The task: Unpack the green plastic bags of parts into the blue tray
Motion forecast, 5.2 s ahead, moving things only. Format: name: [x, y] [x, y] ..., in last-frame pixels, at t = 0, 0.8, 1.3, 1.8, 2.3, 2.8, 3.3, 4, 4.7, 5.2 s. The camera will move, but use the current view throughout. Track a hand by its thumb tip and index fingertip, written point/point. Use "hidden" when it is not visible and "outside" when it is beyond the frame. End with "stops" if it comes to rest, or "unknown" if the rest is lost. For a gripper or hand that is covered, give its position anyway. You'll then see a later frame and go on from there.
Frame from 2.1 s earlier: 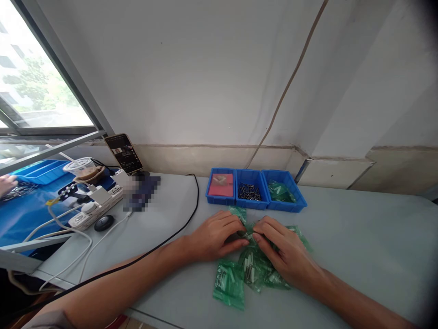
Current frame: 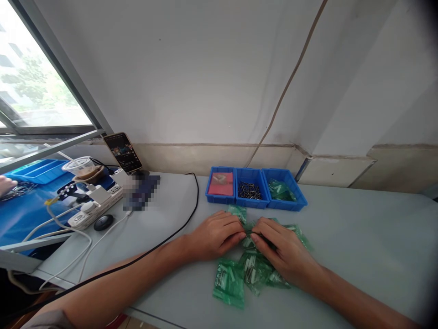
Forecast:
green plastic bag of parts: [248, 236] [247, 234] [246, 232] [246, 228] [248, 231] [248, 228] [248, 227] [246, 226] [252, 220] [259, 205]
left hand: [244, 237]/[241, 239] [243, 233]/[240, 237] [238, 226]/[238, 232] [242, 230]/[239, 228] [240, 231]/[246, 227] [239, 228]/[246, 221] [242, 228]/[241, 221] [236, 222]/[245, 220] [236, 226]/[249, 225] [243, 233]/[251, 222]
right hand: [255, 234]/[255, 244] [255, 233]/[255, 240] [256, 232]/[257, 240] [255, 233]/[258, 241] [258, 231]/[253, 231] [261, 230]/[248, 223] [259, 233]/[249, 223] [260, 229]/[251, 226] [262, 227]/[262, 208] [274, 219]/[266, 206]

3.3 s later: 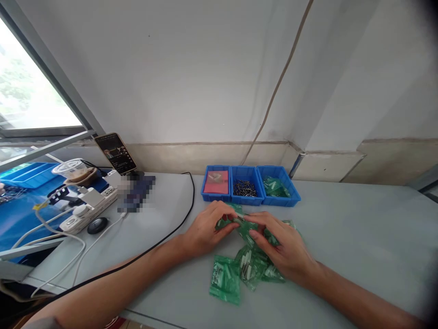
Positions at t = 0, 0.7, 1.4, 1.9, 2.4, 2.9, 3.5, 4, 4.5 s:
green plastic bag of parts: [243, 224] [241, 223] [246, 217] [254, 202] [268, 182] [272, 186] stops
green plastic bag of parts: hidden hidden hidden [255, 234] [255, 234] [255, 234] [255, 234] [247, 233] [241, 225]
left hand: [237, 226]/[236, 219] [231, 220]/[240, 218] [232, 224]/[244, 222] [239, 230]/[246, 219] [249, 268]/[252, 246] [248, 267]/[251, 243] [243, 239]/[244, 234] [239, 232]/[239, 228] [240, 231]/[243, 218]
right hand: [254, 230]/[244, 220] [255, 226]/[246, 223] [256, 224]/[256, 205] [268, 216]/[261, 203] [262, 208]/[266, 187] [268, 203]/[272, 181] [253, 222]/[250, 215] [243, 238]/[245, 229] [249, 226]/[248, 227]

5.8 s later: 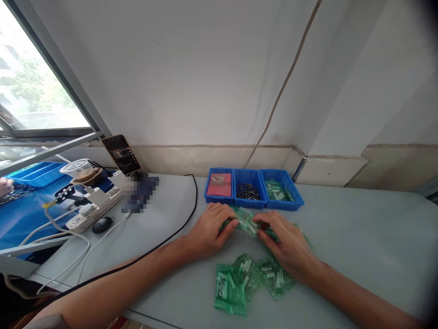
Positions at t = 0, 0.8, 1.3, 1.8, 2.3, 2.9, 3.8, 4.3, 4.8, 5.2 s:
green plastic bag of parts: [246, 223] [246, 223] [247, 231] [245, 224] [244, 225] [243, 221] [242, 219] [239, 230] [239, 228] [239, 226]
left hand: [236, 223]/[236, 225] [236, 226]/[247, 216] [236, 229]/[246, 225] [238, 227]/[239, 225] [237, 227]/[241, 222] [236, 224]/[237, 222] [237, 224]/[234, 225] [238, 225]/[239, 226] [236, 224]/[238, 224] [235, 223]/[239, 222]
right hand: [259, 228]/[253, 223] [260, 225]/[262, 234] [258, 227]/[255, 231] [258, 228]/[252, 223] [257, 228]/[253, 226] [257, 229]/[252, 225] [256, 230]/[250, 225] [255, 231]/[250, 225] [254, 238]/[247, 237] [252, 245]/[238, 238]

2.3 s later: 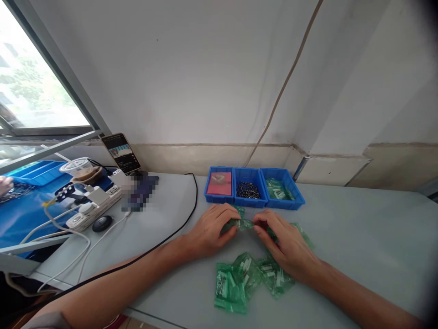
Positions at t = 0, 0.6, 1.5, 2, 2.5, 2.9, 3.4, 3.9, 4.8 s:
green plastic bag of parts: [244, 224] [243, 220] [243, 218] [240, 229] [240, 227] [240, 225] [251, 209] [274, 185] [274, 186]
left hand: [237, 226]/[241, 222] [237, 224]/[238, 222] [237, 223]/[234, 224] [238, 225]/[239, 225] [237, 223]/[239, 224] [236, 222]/[239, 221] [237, 224]/[240, 216] [243, 236]/[244, 230] [241, 232]/[243, 223]
right hand: [258, 227]/[253, 225] [257, 228]/[252, 225] [256, 230]/[250, 224] [255, 230]/[250, 224] [255, 237]/[247, 237] [253, 244]/[239, 237] [263, 222]/[254, 211] [271, 208]/[275, 187] [270, 204]/[275, 188]

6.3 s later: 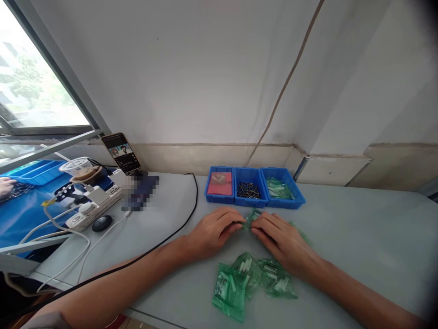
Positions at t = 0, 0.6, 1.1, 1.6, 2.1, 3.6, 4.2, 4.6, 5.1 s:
left hand: [239, 227]/[245, 223] [238, 224]/[239, 221] [235, 223]/[241, 206] [238, 227]/[244, 217] [239, 228]/[245, 219] stops
right hand: [257, 229]/[252, 232] [262, 224]/[258, 222] [264, 225]/[255, 222] [259, 226]/[253, 225] [258, 227]/[253, 227] stops

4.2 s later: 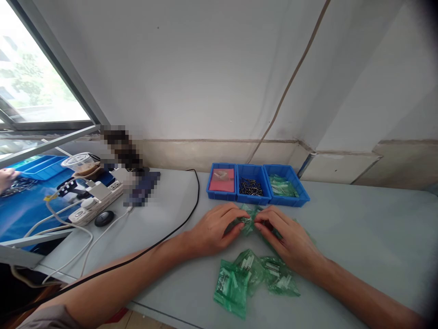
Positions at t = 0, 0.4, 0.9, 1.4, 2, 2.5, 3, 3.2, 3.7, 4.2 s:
left hand: [242, 226]/[248, 218] [242, 226]/[249, 218] [243, 227]/[249, 218] [243, 227]/[249, 219] [245, 234]/[252, 215] [239, 224]/[247, 218] [245, 226]/[238, 227] stops
right hand: [260, 224]/[255, 225] [262, 225]/[256, 226] [261, 225]/[255, 225] [260, 225]/[255, 226] [265, 224]/[255, 222] [263, 226]/[254, 222] [261, 224]/[258, 221] [261, 224]/[259, 221] [263, 223]/[261, 217] [264, 221]/[262, 211]

